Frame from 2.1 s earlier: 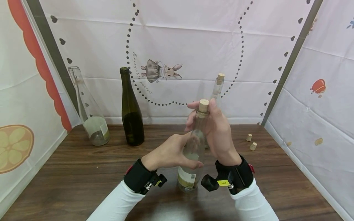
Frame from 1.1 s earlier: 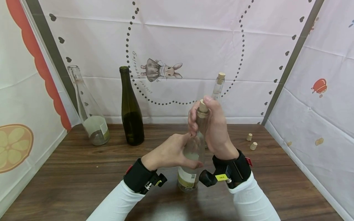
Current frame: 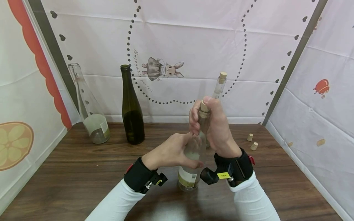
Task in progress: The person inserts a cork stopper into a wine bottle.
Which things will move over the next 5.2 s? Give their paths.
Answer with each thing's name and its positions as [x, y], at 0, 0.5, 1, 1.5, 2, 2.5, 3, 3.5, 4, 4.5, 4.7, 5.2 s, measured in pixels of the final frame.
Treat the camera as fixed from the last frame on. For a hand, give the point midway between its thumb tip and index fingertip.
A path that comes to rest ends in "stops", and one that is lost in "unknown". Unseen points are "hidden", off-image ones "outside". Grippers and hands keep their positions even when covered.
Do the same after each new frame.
clear glass bottle: [194, 150] [195, 150] [194, 144] [186, 131] [182, 120] [180, 117] stops
cork stopper: [205, 107] [205, 106] [202, 98] [193, 87] [185, 78] [183, 74] stops
left hand: [193, 154] [194, 153] [193, 144] [185, 131] [176, 119] [174, 115] [173, 112] [150, 95] [122, 87] [125, 97] [127, 98] [128, 102]
right hand: [195, 110] [195, 109] [197, 104] [212, 106] [222, 107] [224, 107] [223, 107] [233, 105] [247, 109] [251, 116] [252, 117] [255, 123]

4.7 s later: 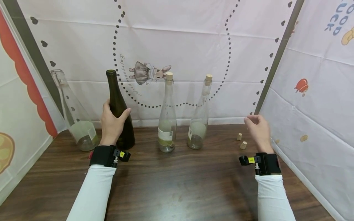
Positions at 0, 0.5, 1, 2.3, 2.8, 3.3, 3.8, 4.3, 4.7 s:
dark green wine bottle: [119, 114] [120, 117] [125, 125] [159, 144] [169, 149] [174, 151] stops
cork stopper: [243, 145] [243, 145] [243, 145] [243, 145] [243, 145] [241, 146] [241, 146] [241, 143] [240, 135]
left hand: [114, 103] [116, 106] [125, 114] [162, 135] [171, 142] [177, 143] stops
right hand: [239, 117] [242, 122] [243, 130] [239, 137] [238, 139] [236, 142] [234, 145] [235, 143] [233, 138]

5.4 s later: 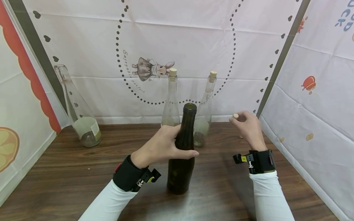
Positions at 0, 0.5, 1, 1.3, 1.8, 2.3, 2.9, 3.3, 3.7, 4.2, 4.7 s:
cork stopper: [236, 116] [229, 111] [221, 104] [214, 97] [209, 94] [202, 99] [197, 103] [195, 105] [195, 103] stops
right hand: [225, 117] [217, 113] [213, 107] [208, 99] [205, 94] [199, 93] [192, 95] [188, 95] [186, 96] [188, 98] [187, 100]

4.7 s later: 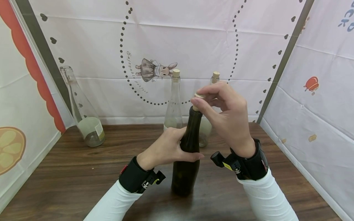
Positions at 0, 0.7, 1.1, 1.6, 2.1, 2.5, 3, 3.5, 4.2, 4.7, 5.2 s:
dark green wine bottle: [188, 154] [188, 154] [187, 154] [188, 154] [188, 154] [188, 154] [188, 154] [187, 155] [188, 154] [183, 150] [168, 138]
cork stopper: [197, 101] [197, 101] [196, 102] [197, 103] [197, 103] [197, 104] [197, 105] [197, 105] [198, 103] [191, 100] [169, 89]
left hand: [192, 149] [191, 149] [192, 149] [191, 147] [191, 148] [191, 147] [191, 147] [191, 147] [191, 139] [187, 142] [170, 130]
right hand: [190, 100] [188, 103] [191, 99] [182, 104] [186, 107] [186, 108] [186, 108] [186, 108] [185, 107] [200, 111] [213, 114]

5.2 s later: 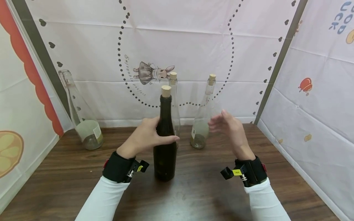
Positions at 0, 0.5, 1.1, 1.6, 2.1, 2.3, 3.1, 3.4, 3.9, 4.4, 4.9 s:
dark green wine bottle: [165, 139] [152, 129] [146, 119] [144, 117] stops
cork stopper: [166, 91] [149, 82] [142, 74] [140, 72] stops
left hand: [167, 132] [153, 120] [144, 110] [141, 108] [109, 93] [89, 90] [67, 100] [73, 107] [77, 108] [77, 108] [81, 110]
right hand: [210, 115] [218, 117] [222, 118] [223, 119] [231, 119] [234, 121] [237, 129] [238, 131] [238, 134] [237, 134] [241, 135]

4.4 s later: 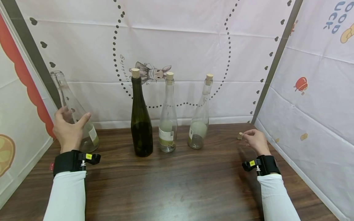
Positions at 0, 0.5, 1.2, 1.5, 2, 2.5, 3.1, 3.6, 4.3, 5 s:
clear glass bottle: [76, 116] [78, 118] [86, 122] [94, 124] [102, 128] [107, 130] [121, 134] [137, 137] [160, 143] [171, 152]
cork stopper: [240, 136] [240, 136] [240, 135] [240, 135] [240, 134] [240, 134] [240, 135] [240, 135] [240, 134] [240, 127]
left hand: [71, 109] [75, 111] [82, 112] [91, 115] [99, 121] [106, 123] [121, 128] [137, 133] [160, 141] [175, 150]
right hand: [235, 134] [239, 134] [237, 134] [237, 134] [234, 133] [233, 134] [233, 133] [233, 135] [234, 134] [231, 127]

